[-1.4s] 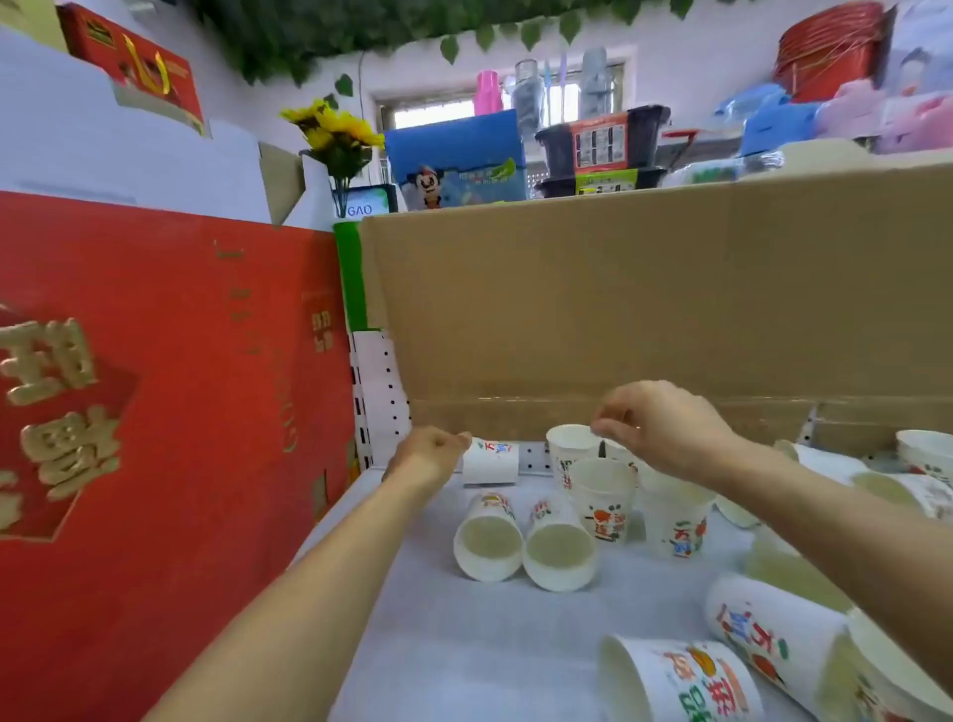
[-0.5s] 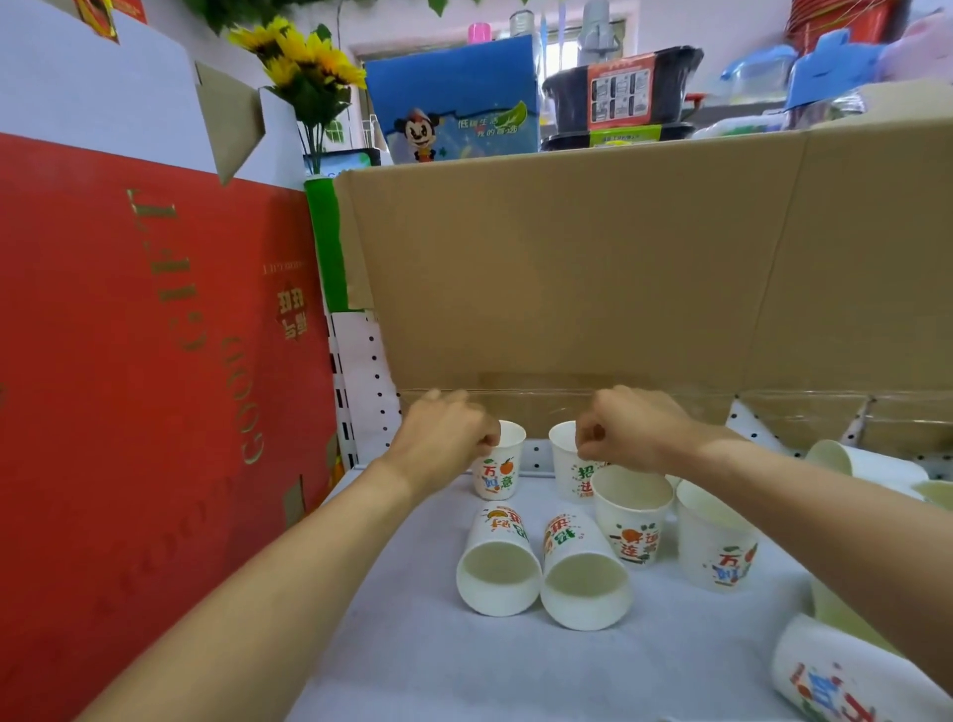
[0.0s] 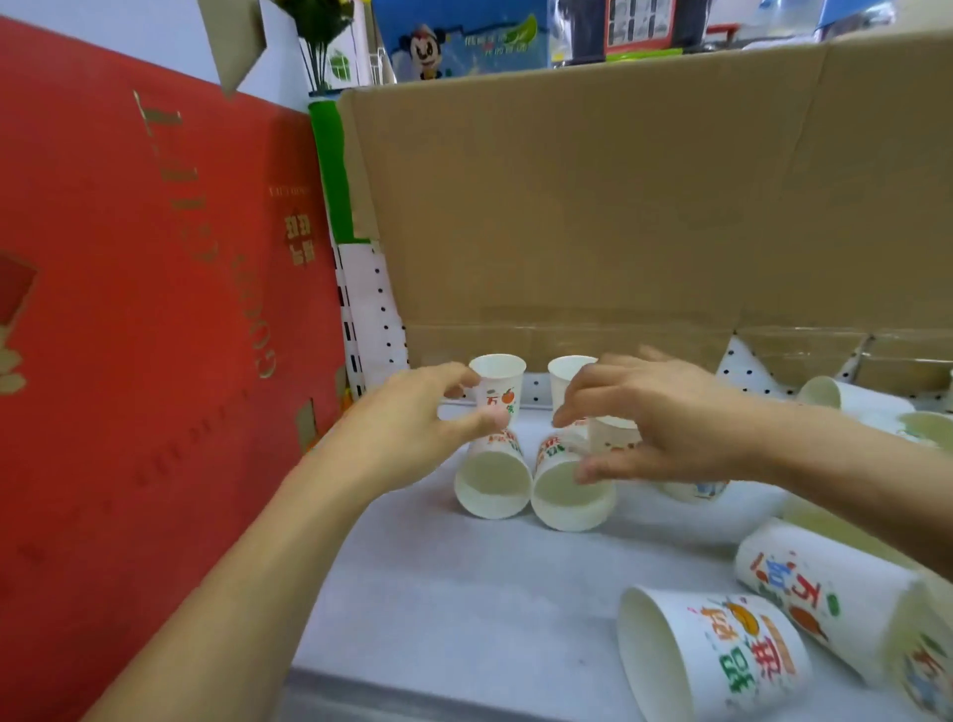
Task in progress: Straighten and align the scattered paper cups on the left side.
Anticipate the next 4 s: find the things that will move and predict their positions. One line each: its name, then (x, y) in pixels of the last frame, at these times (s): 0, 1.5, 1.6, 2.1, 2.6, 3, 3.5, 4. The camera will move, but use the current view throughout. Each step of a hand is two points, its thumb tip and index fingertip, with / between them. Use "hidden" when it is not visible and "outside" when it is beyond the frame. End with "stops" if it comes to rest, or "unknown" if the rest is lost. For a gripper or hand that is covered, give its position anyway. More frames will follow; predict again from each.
white printed paper cup: (493, 475) (456, 430) (456, 429) (462, 410) stops
white printed paper cup: (570, 482) (528, 465) (532, 458) (550, 453) stops
white printed paper cup: hidden hidden hidden (701, 392) (701, 392) (731, 383) (720, 397) (737, 400)
left hand: (508, 418)/(486, 378) (489, 418)/(468, 375) (484, 423)/(467, 370) (564, 386)/(558, 337) (620, 427)/(625, 422) (657, 392)/(650, 395) (668, 360)/(670, 367) (655, 377)/(656, 370)
right hand: (571, 475)/(549, 426) (492, 470)/(487, 408) (504, 459)/(487, 400) (649, 326)/(640, 297) (726, 402)/(707, 380) (749, 350)/(738, 350) (760, 341)/(740, 357) (714, 387)/(728, 396)

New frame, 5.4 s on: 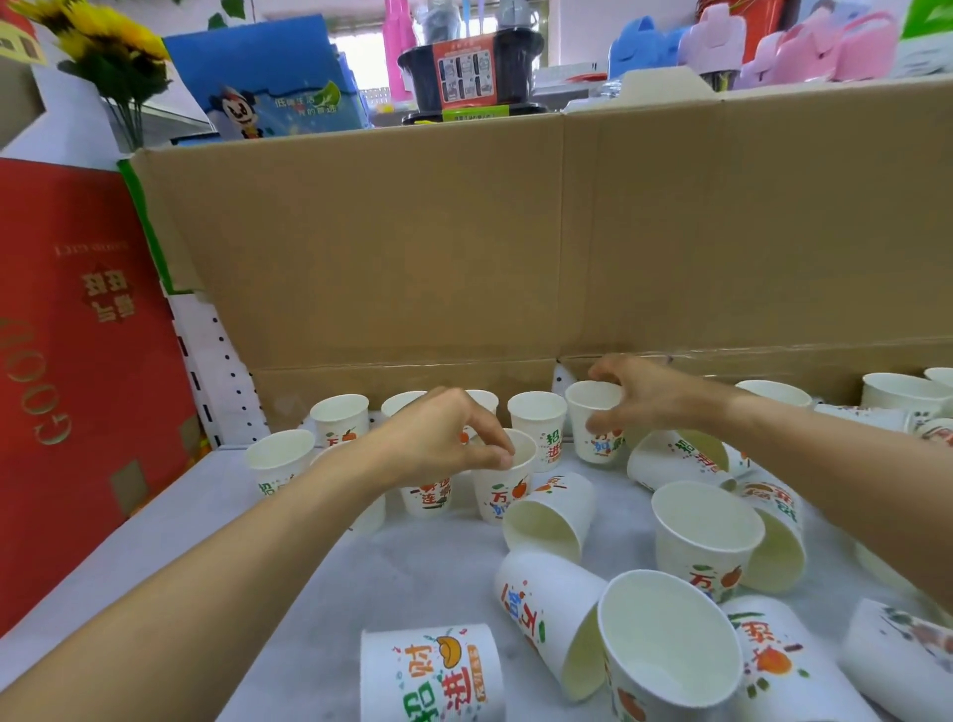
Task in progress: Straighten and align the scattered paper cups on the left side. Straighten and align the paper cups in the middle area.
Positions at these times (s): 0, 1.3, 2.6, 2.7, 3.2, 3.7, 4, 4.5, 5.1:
white printed paper cup: (432, 674) (432, 674) (432, 674) (435, 681) (379, 615) (344, 579) (348, 564) (340, 545) (340, 545)
white printed paper cup: (554, 615) (554, 615) (554, 615) (554, 615) (544, 614) (464, 574) (444, 558) (446, 540) (446, 540)
white printed paper cup: (669, 649) (669, 649) (669, 649) (669, 649) (669, 649) (669, 649) (669, 649) (669, 649) (599, 603)
white printed paper cup: (786, 662) (786, 662) (786, 662) (786, 662) (786, 662) (786, 662) (786, 662) (786, 662) (798, 689)
left hand: (514, 458)/(516, 457) (600, 415)/(602, 408) outside/(403, 557) outside/(399, 573) (377, 633)/(377, 520) (327, 619)/(380, 513) (324, 585)/(395, 504) (557, 707)/(558, 534) (669, 633)/(640, 511)
right hand: (588, 426)/(588, 379) (674, 437)/(679, 448) (548, 648)/(544, 523) (498, 615)/(557, 532) (537, 664)/(532, 552) (453, 611)/(421, 503) (431, 590)/(413, 485) (642, 527)/(624, 468) (812, 698)/(758, 648)

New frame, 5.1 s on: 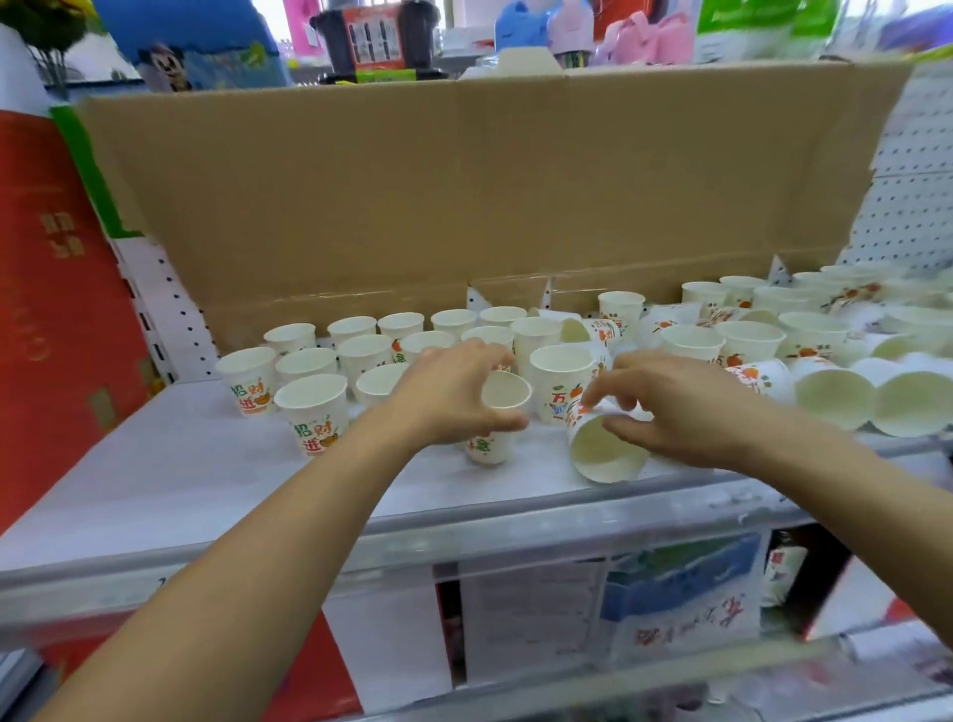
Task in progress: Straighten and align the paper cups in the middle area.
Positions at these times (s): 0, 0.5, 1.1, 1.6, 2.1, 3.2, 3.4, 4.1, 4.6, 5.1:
white printed paper cup: (496, 418) (452, 406) hidden hidden hidden hidden hidden hidden hidden hidden
white printed paper cup: (606, 439) (528, 430) (504, 434) stops
white printed paper cup: (563, 381) (564, 380) (566, 379) (555, 383) (521, 398) (532, 387) stops
white printed paper cup: hidden hidden hidden (608, 365) (595, 363) (564, 370) stops
white printed paper cup: hidden hidden hidden (600, 330) hidden (595, 339) (595, 338) (620, 379) stops
white printed paper cup: hidden hidden hidden hidden (594, 301) (594, 301) (594, 301) (594, 301) (610, 300) (571, 316)
white printed paper cup: hidden hidden hidden hidden hidden hidden hidden (649, 298) (632, 305) (617, 312)
left hand: (530, 411)/(516, 353) (485, 397)/(466, 352) (565, 424)/(539, 362) (587, 381)/(546, 323) (551, 386)/(508, 346) (598, 373)/(547, 331) (592, 322)/(547, 309) (557, 310)/(531, 307) (579, 310)/(560, 309) (576, 299)/(565, 297)
right hand: (596, 416)/(574, 403) (556, 387)/(546, 406) (545, 372)/(557, 329) (598, 320)/(590, 299) (575, 388)/(569, 360) (601, 324)/(580, 321) (608, 314)/(603, 314) (622, 283)/(635, 295) (635, 290)/(629, 290) (624, 295)/(621, 304)

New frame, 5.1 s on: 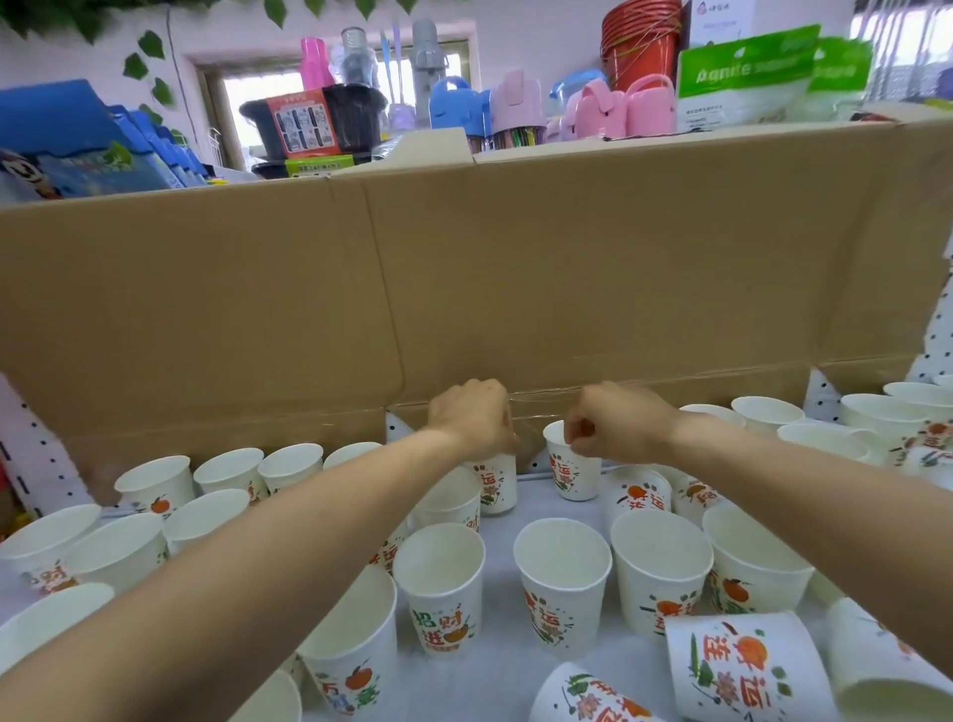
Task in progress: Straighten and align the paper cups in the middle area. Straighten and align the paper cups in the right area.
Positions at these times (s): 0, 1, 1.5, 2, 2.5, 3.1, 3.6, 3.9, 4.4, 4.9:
white printed paper cup: (563, 582) (565, 588) (542, 538) hidden hidden hidden hidden hidden hidden hidden
white printed paper cup: (493, 478) (485, 446) stops
white printed paper cup: (661, 569) (661, 569) (661, 569) (600, 575) (587, 572) (587, 572) (587, 572) (587, 572) (587, 572) hidden
white printed paper cup: (593, 697) (593, 697) (593, 697) (593, 697) (593, 697) (593, 697) outside (543, 675) (508, 713) (437, 697)
white printed paper cup: (748, 670) (748, 670) (748, 670) (748, 670) (748, 670) (748, 670) (737, 696) (703, 629) (695, 712) (587, 699)
left hand: (519, 437)/(507, 433) (610, 608)/(597, 502) (611, 539)/(617, 488) (590, 561)/(599, 546) (567, 567)/(606, 526) outside outside/(698, 717) outside/(584, 617) outside/(582, 641) outside/(518, 618)
right hand: (583, 436)/(580, 448) (646, 477)/(631, 463) (649, 466)/(660, 479) (617, 456)/(620, 456) (642, 466)/(613, 453) outside/(689, 611) outside/(694, 628) outside/(673, 580) outside/(606, 644) outside/(540, 637)

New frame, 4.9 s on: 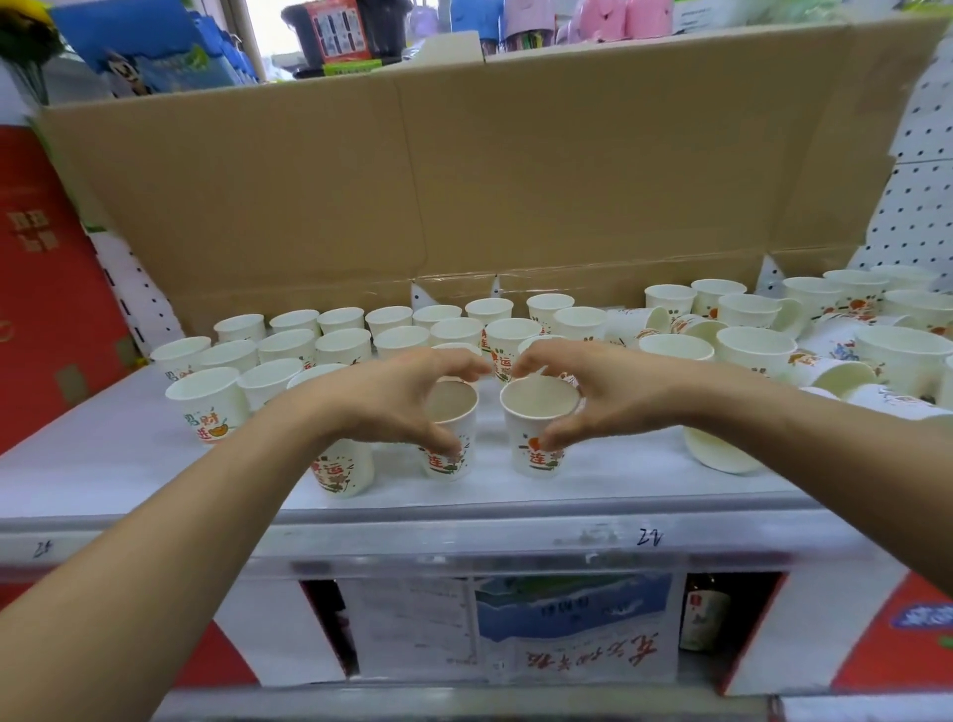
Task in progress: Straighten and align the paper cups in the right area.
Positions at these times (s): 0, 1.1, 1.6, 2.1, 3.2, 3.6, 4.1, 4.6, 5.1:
white printed paper cup: (447, 427) hidden (443, 458) stops
white printed paper cup: hidden (646, 388) (595, 405) (598, 408) (590, 407) stops
white printed paper cup: hidden (720, 409) (685, 420) (689, 413) stops
white printed paper cup: hidden (682, 312) (682, 312) (682, 312) (615, 309) (620, 310) (623, 299) stops
white printed paper cup: hidden hidden (650, 352) (650, 352) (650, 352) (630, 349) (634, 338) (642, 337) (635, 332)
white printed paper cup: hidden hidden hidden hidden (703, 337) (703, 337) (703, 337) (703, 337) (681, 312)
left hand: (463, 447)/(496, 365) (660, 365)/(664, 363) (619, 398)/(624, 387) (641, 402)/(633, 380) (590, 319)/(584, 315) (633, 339)/(623, 324) (618, 303)/(622, 307) (653, 341)/(636, 335) (615, 331)/(619, 327)
right hand: (535, 436)/(509, 375) (728, 369)/(690, 364) (738, 367)/(732, 398) (737, 388)/(700, 374) (636, 286)/(631, 287) (649, 281)/(644, 294) (676, 285)/(656, 288) (708, 316)/(703, 313) (704, 289)/(732, 290)

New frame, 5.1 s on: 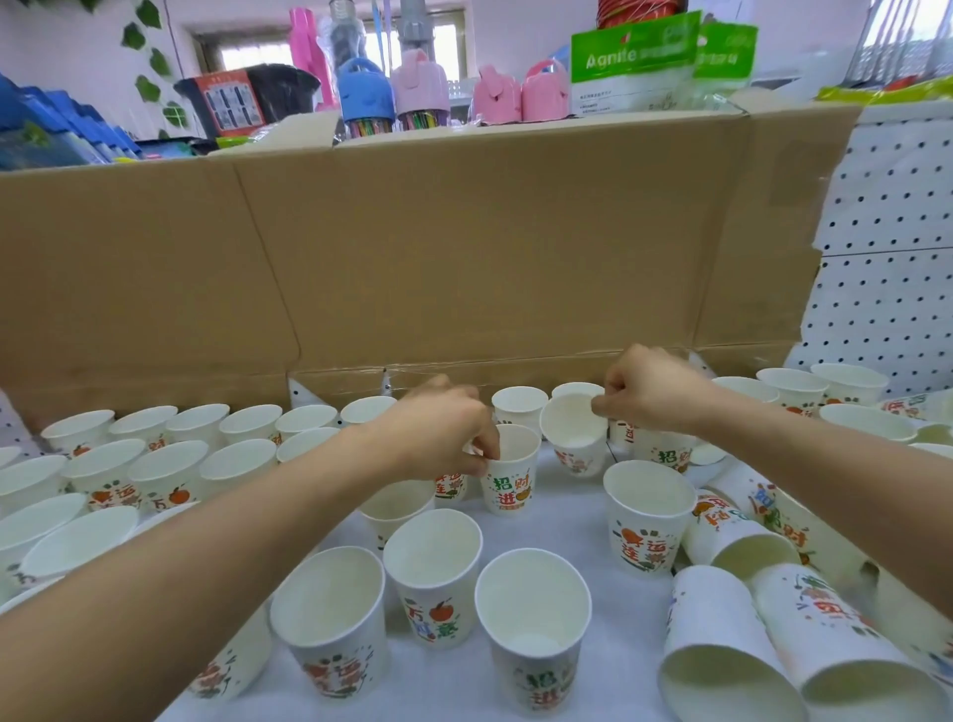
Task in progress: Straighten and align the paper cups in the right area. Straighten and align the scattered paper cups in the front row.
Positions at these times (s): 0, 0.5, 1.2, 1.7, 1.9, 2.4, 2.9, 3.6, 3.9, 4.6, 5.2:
white printed paper cup: (576, 433) (579, 461) (583, 464) (587, 467) (587, 467) (587, 467) (587, 467) hidden hidden hidden hidden
white printed paper cup: (648, 515) (648, 515) (644, 521) (546, 513) (555, 523) (579, 532) (579, 532) hidden hidden hidden hidden
white printed paper cup: (725, 648) (725, 648) (725, 648) (725, 648) (725, 648) (725, 648) (745, 629) (627, 563) (618, 571) hidden hidden
white printed paper cup: (849, 645) (849, 645) (849, 645) (849, 645) (849, 645) (849, 645) (819, 672) (786, 622) (710, 642) (697, 646) (691, 695)
white printed paper cup: hidden hidden (831, 525) (831, 525) (831, 525) (831, 525) (831, 525) (831, 525) (831, 525) (868, 622) (878, 552)
left hand: (492, 459)/(501, 450) (490, 450)/(497, 445) (619, 524)/(627, 516) (534, 527)/(536, 512) (570, 523)/(567, 494) outside/(798, 602) (782, 690)/(720, 586) (624, 582)/(670, 496) (616, 555)/(643, 493) (711, 646)/(706, 613) (679, 618)/(720, 608)
right hand: (603, 405)/(630, 411) (592, 414)/(621, 416) (727, 456)/(696, 435) (686, 436)/(676, 432) (674, 436)/(662, 428) (943, 721)/(813, 608) outside/(790, 637) (796, 677)/(765, 547) (703, 681)/(689, 560) outside/(832, 586) (952, 643)/(891, 499)

